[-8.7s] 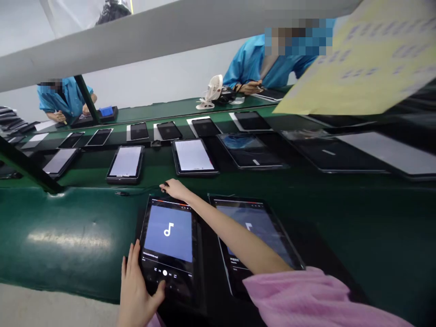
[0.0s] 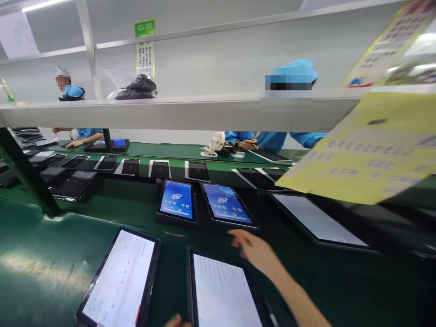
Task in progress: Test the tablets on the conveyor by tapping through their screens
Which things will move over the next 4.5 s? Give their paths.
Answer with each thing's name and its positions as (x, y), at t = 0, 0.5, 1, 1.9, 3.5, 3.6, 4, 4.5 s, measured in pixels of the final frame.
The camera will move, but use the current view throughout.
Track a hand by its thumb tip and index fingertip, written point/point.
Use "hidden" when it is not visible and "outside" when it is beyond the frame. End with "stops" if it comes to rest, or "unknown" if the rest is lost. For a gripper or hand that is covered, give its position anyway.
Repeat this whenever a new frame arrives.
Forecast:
black tablet with barcode sticker: (121, 278) (151, 296) (157, 286) (158, 277) hidden hidden (151, 294) (153, 298)
black tablet in plastic sleeve: (223, 292) (223, 292) (223, 292) (223, 292) (227, 313) (231, 315) (237, 320) (237, 320)

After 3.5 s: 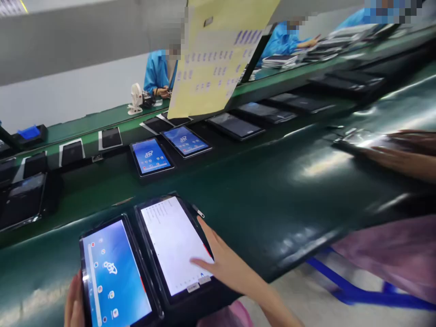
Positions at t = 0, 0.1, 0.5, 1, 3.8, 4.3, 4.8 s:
black tablet with barcode sticker: hidden hidden (122, 276) (125, 277) (120, 264) (124, 269) (126, 275)
right hand: (195, 249)/(198, 214) (200, 270)/(206, 228) (177, 271)/(160, 269) (195, 253)/(195, 257) (195, 220)/(191, 219) (190, 224)/(188, 220) (191, 228)/(190, 222)

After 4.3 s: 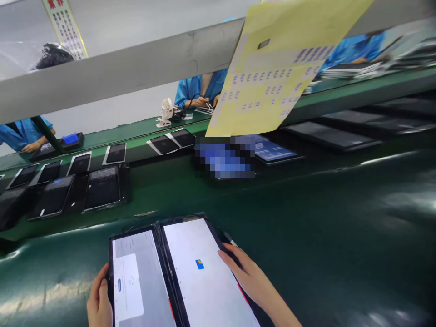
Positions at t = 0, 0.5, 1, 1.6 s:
left hand: (102, 279)/(107, 269) (117, 275)/(108, 261) (112, 273)/(108, 259) (113, 275)/(110, 259)
right hand: (221, 251)/(218, 246) (222, 256)/(220, 249) (189, 257)/(207, 226) (187, 257)/(205, 224)

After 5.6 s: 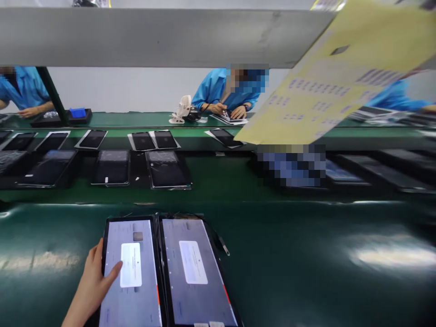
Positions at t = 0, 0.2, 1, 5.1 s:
black tablet with barcode sticker: (131, 271) (129, 271) (131, 273) (149, 268)
left hand: (115, 258)/(102, 239) (123, 258)/(100, 240) (129, 263)/(104, 238) (139, 249)/(145, 258)

